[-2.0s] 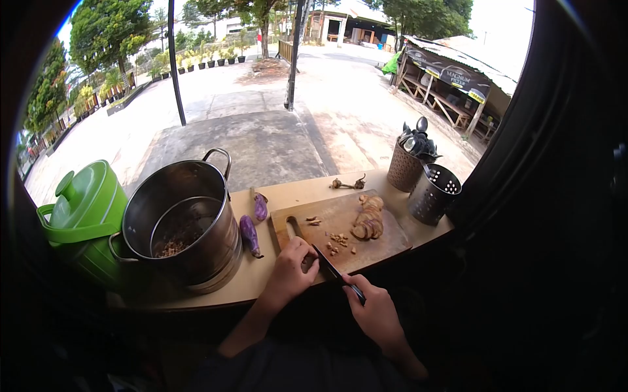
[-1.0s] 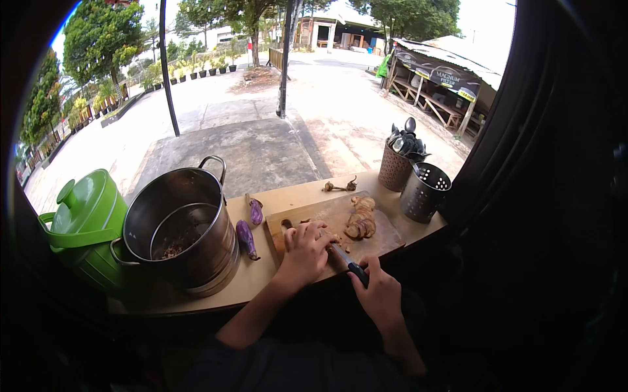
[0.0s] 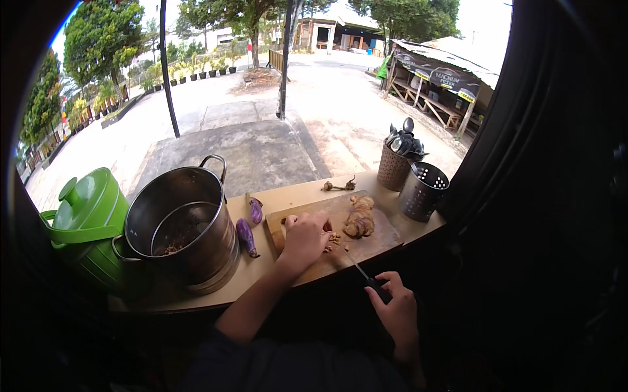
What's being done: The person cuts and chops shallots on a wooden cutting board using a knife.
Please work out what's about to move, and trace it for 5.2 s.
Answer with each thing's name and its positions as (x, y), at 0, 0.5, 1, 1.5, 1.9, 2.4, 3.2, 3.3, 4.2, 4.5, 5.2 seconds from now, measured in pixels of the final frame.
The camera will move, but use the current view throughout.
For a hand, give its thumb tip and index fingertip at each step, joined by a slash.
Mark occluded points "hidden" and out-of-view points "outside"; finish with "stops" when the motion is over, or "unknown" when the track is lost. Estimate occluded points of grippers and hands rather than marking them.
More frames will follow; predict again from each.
black-handled kitchen knife: (365, 274) (366, 276) (348, 271) (348, 269) (348, 271) (341, 271) (332, 260) (330, 257) (340, 270) (332, 265) (336, 269)
bunch of thin vegetable strips: (307, 221) (307, 222) (309, 237) (312, 247) stops
left hand: (332, 234)/(326, 228) (306, 227)/(303, 219) (311, 240)/(307, 235) (315, 253)/(311, 244) (316, 254)/(309, 247) stops
right hand: (368, 289)/(380, 277) (369, 291)/(381, 279) (357, 282)/(366, 273) (356, 279)/(365, 272) (356, 282)/(365, 274) (351, 286)/(357, 274) (340, 273)/(339, 262) (337, 269)/(337, 259) (347, 283)/(348, 270) (338, 277)/(338, 266) (343, 283)/(342, 269)

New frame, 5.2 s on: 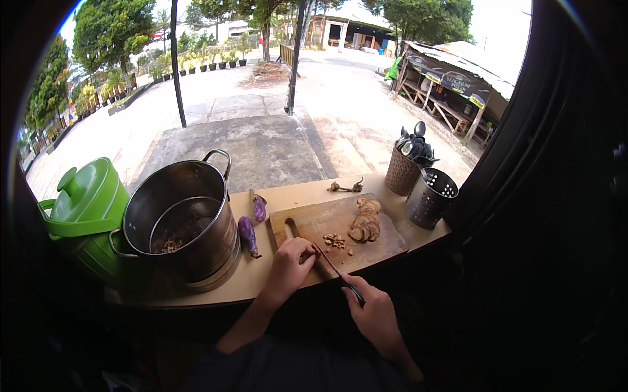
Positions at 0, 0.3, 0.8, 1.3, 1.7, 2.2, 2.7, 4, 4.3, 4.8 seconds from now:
black-handled kitchen knife: (339, 274) (338, 273) (331, 263) (342, 267) (337, 272) (336, 272) (329, 262) (332, 273) (332, 271) (325, 260)
right hand: (345, 290)/(346, 275) (344, 286)/(344, 273) (336, 277)/(337, 265) (348, 279)/(348, 268) (344, 287)/(344, 273) (343, 286)/(343, 272) (334, 273)/(334, 261) (338, 287)/(339, 273) (337, 285)/(337, 270) (331, 273)/(331, 260)

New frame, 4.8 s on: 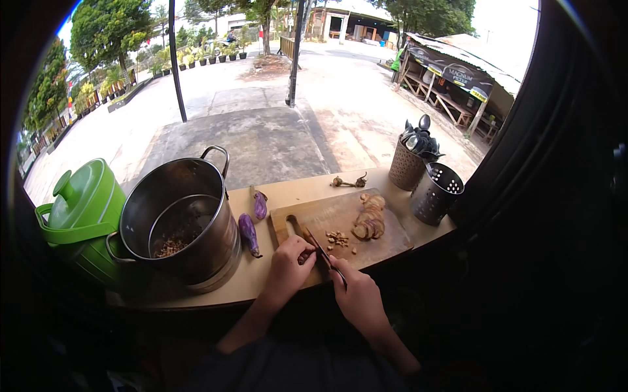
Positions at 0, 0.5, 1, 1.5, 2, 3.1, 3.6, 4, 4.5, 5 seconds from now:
black-handled kitchen knife: (328, 260) (335, 271) (334, 261) (335, 266) (334, 267) (327, 258) (324, 254) stops
right hand: (334, 273)/(334, 259) (342, 284)/(343, 272) (341, 271)/(342, 262) (341, 280)/(342, 266) (339, 280)/(340, 267) (334, 270)/(336, 260) (330, 268)/(332, 257) (329, 266)/(331, 256) (330, 265)/(330, 254) (334, 268)/(335, 257)

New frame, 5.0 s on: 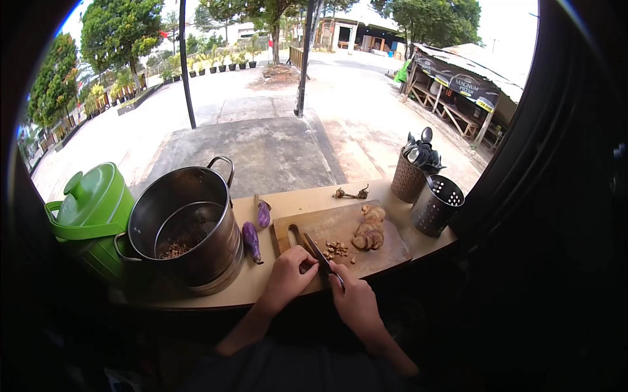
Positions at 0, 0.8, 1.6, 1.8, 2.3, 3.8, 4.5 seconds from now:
black-handled kitchen knife: (324, 261) (340, 243) (368, 250) (373, 259) (364, 286) (366, 254) (378, 264)
pile of chopped vegetable bits: (337, 250) hidden (336, 251) (335, 251) (334, 250) (345, 244) (349, 246)
left hand: (316, 265)/(311, 264) (333, 252)/(331, 247) (328, 246)/(328, 239) (330, 245)/(325, 240) (310, 240)/(312, 235) (343, 232)/(343, 227) (341, 243)/(341, 240)
right hand: (332, 277)/(333, 266) (347, 259)/(346, 249) (375, 264)/(377, 257) (380, 273)/(384, 266) (377, 299)/(381, 285) (373, 266)/(374, 251) (386, 274)/(391, 260)

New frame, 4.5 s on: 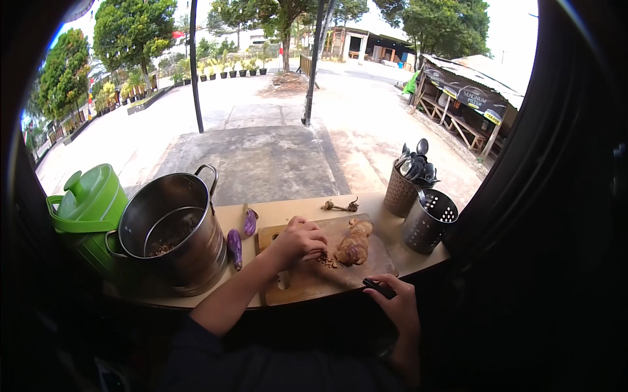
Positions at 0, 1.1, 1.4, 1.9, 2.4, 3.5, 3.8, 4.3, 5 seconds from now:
black-handled kitchen knife: (357, 280) (378, 294) (360, 298) (343, 266) (341, 287) (322, 273) (333, 289) (338, 278) (330, 285)
round vegetable slice: hidden (344, 254) (336, 243) (320, 251) (311, 266) stops
left hand: (322, 256)/(322, 253) (335, 261)/(341, 249) (331, 247)/(333, 241) (318, 250)/(325, 245) (306, 270)/(305, 259) (312, 276)/(309, 271) (313, 275)/(310, 270) (313, 277)/(310, 267) (311, 278)/(310, 273)
right hand: (365, 291)/(371, 277) (387, 313)/(392, 302) (369, 312)/(375, 299) (350, 276)/(355, 265) (351, 302)/(352, 286) (331, 288)/(329, 275) (344, 308)/(341, 292) (343, 293)/(342, 276) (339, 304)/(335, 286)

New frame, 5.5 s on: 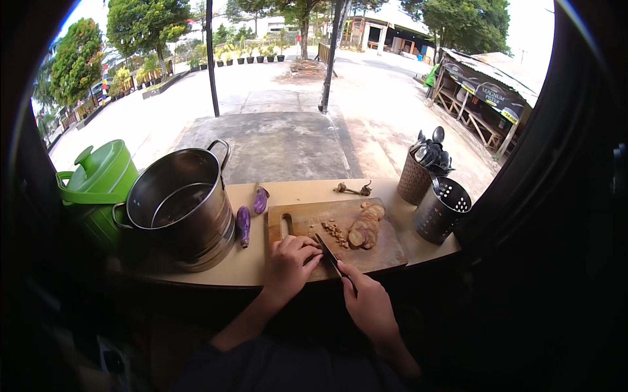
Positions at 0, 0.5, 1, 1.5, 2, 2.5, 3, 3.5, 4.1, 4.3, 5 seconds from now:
black-handled kitchen knife: (336, 264) (341, 275) (334, 271) (327, 258) (334, 264) (326, 257) (319, 250) (332, 268) (335, 263) (334, 265) (327, 260)

